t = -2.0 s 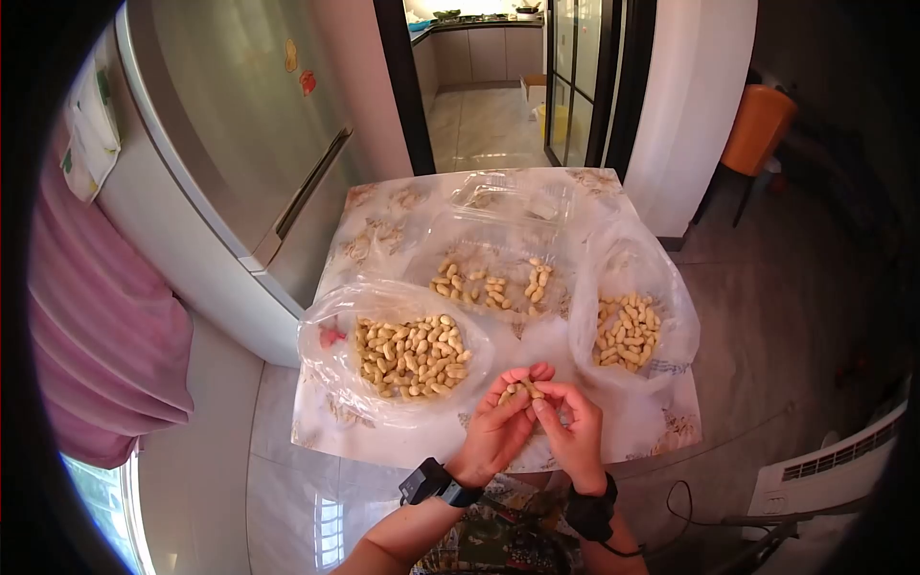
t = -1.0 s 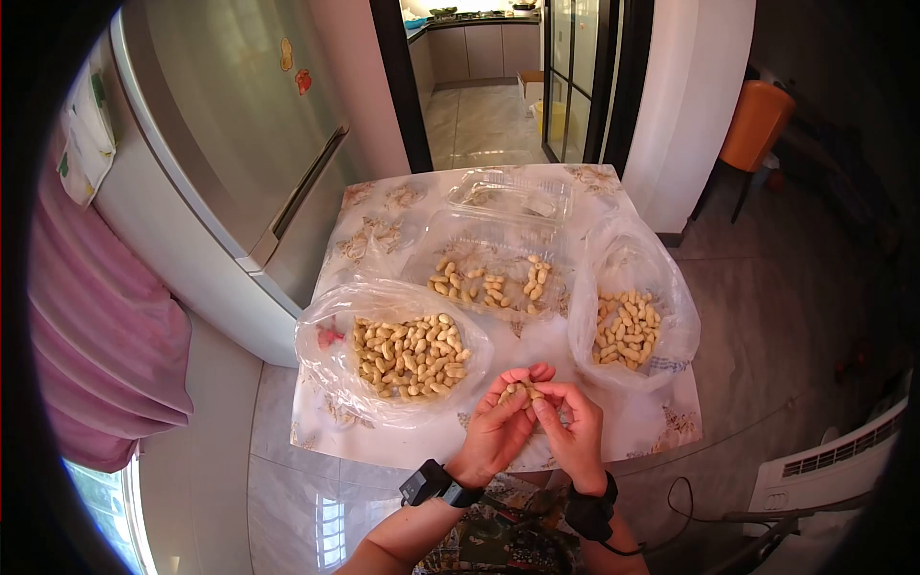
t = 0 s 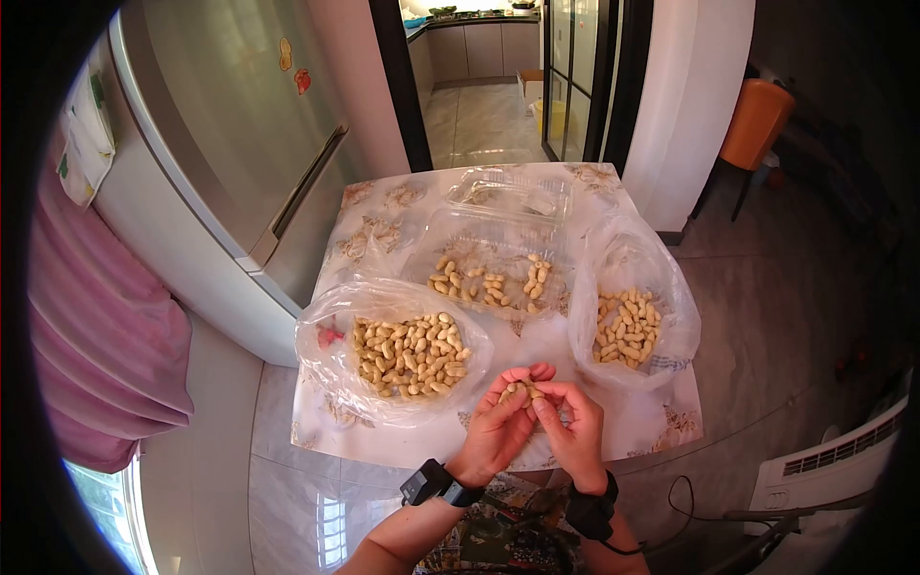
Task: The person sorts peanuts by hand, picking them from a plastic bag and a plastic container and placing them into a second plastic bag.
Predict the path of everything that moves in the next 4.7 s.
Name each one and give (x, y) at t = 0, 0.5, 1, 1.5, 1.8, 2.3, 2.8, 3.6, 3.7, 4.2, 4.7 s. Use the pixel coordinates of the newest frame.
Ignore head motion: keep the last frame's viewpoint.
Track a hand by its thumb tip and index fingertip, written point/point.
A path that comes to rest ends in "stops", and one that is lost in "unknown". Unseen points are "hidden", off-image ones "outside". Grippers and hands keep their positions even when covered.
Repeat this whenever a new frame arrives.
peanut in shell: (533, 391) (533, 391) (531, 391) (535, 391) (534, 392) (534, 394) (534, 394) (535, 391) (535, 391) (535, 391) (515, 382)

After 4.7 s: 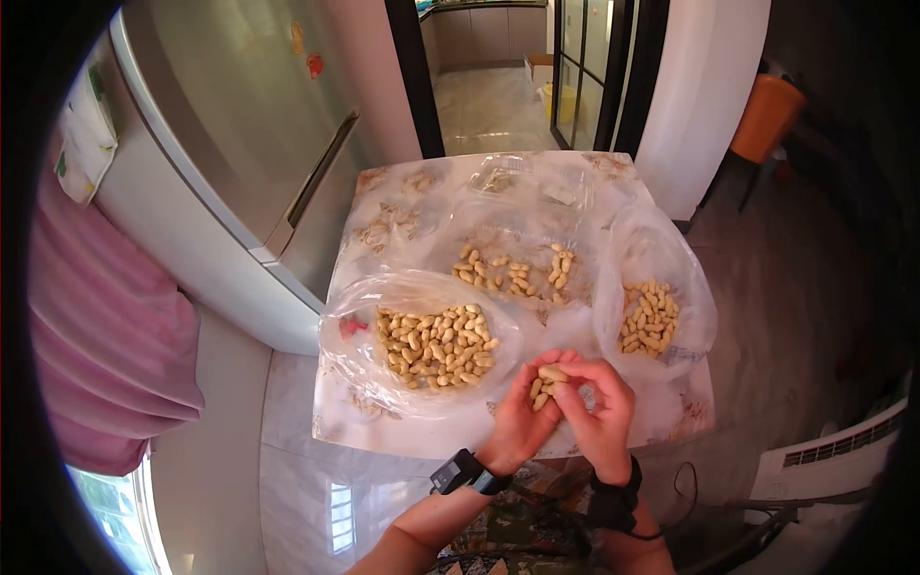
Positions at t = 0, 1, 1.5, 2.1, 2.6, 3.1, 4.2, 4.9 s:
left hand: (524, 365)/(558, 353) (504, 364)/(550, 349) (514, 363)/(550, 347) stops
right hand: (560, 382)/(566, 365) (574, 378)/(576, 371) (500, 371)/(490, 352) (501, 357)/(500, 342) (640, 347)/(645, 331) (553, 400)/(557, 376) (553, 401)/(557, 389) (553, 402)/(564, 390)

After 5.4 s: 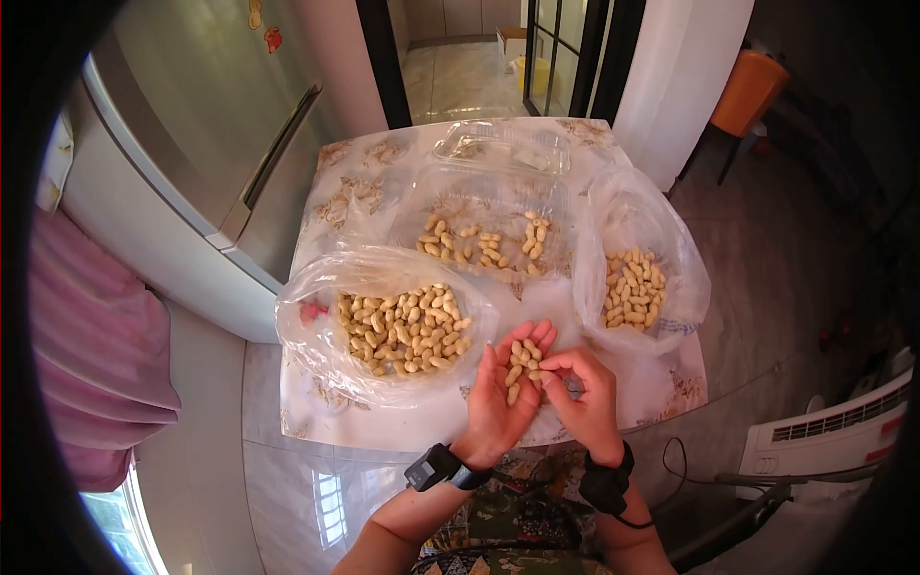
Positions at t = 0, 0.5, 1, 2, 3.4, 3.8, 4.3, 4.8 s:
right hand: (546, 374)/(548, 365) (554, 370)/(556, 361) (633, 342)/(646, 323) (539, 375)/(552, 363) stops

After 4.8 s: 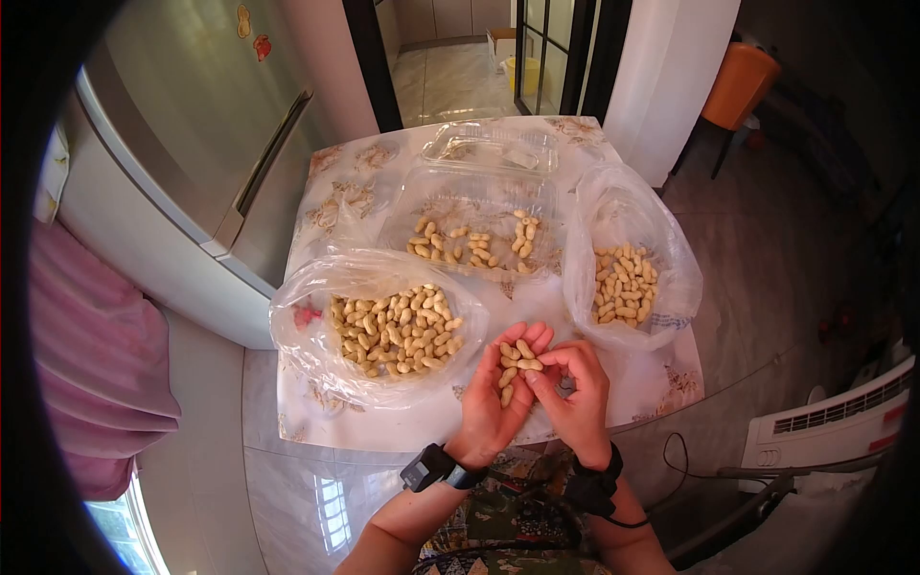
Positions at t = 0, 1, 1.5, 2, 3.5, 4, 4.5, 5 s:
peanut in shell: (529, 364) (512, 366) (513, 352) (527, 355) hidden hidden hidden hidden
right hand: (533, 370)/(545, 360) (519, 375)/(528, 360) (515, 352)/(519, 338) (530, 366)/(533, 342) (529, 367)/(530, 355) stops

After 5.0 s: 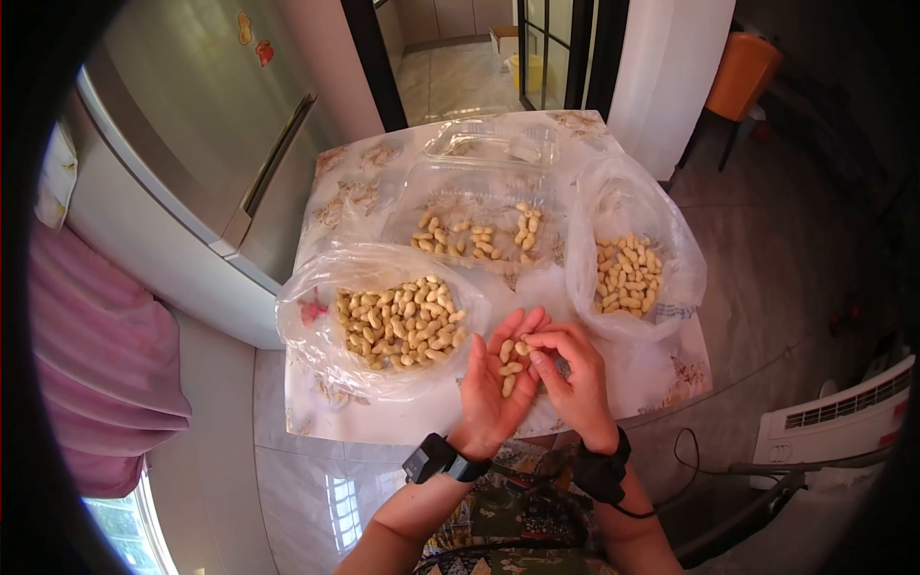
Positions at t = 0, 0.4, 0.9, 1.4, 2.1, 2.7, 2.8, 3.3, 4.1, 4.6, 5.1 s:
peanut in shell: hidden hidden hidden (511, 367) (508, 368) (521, 358) (523, 358) (527, 357) (517, 361) (514, 372) (522, 365)
right hand: (536, 355)/(535, 341) (533, 357)/(535, 344) (533, 354)/(539, 346) (548, 351)/(553, 342) (530, 368)/(530, 354) (530, 360)/(532, 352) (535, 357)/(535, 351) (535, 360)/(542, 353) (522, 375)/(520, 353) (518, 380)/(523, 368) (531, 372)/(536, 360)

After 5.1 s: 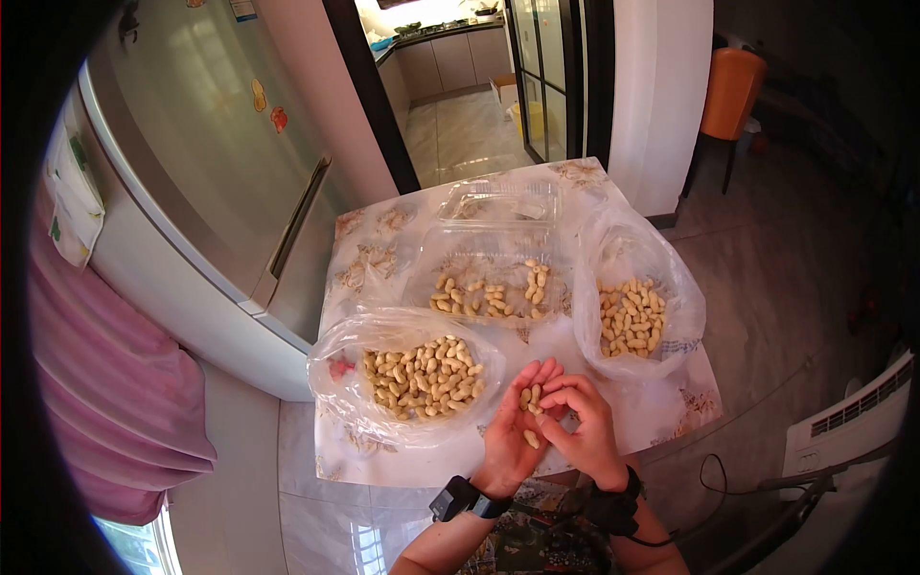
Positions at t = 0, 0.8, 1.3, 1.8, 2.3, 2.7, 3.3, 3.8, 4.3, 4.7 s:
peanut in shell: (535, 410) (542, 441) (539, 456) (533, 432) (533, 430) (538, 410) (536, 410) (536, 410) (540, 405) hidden
right hand: (544, 415)/(547, 404) (546, 445)/(547, 435) (545, 459)/(544, 448) (540, 440)/(542, 424) (537, 437)/(541, 422) (544, 420)/(547, 406) (543, 420)/(546, 407) (541, 421)/(546, 407) (545, 416)/(550, 401) (615, 362)/(628, 344)

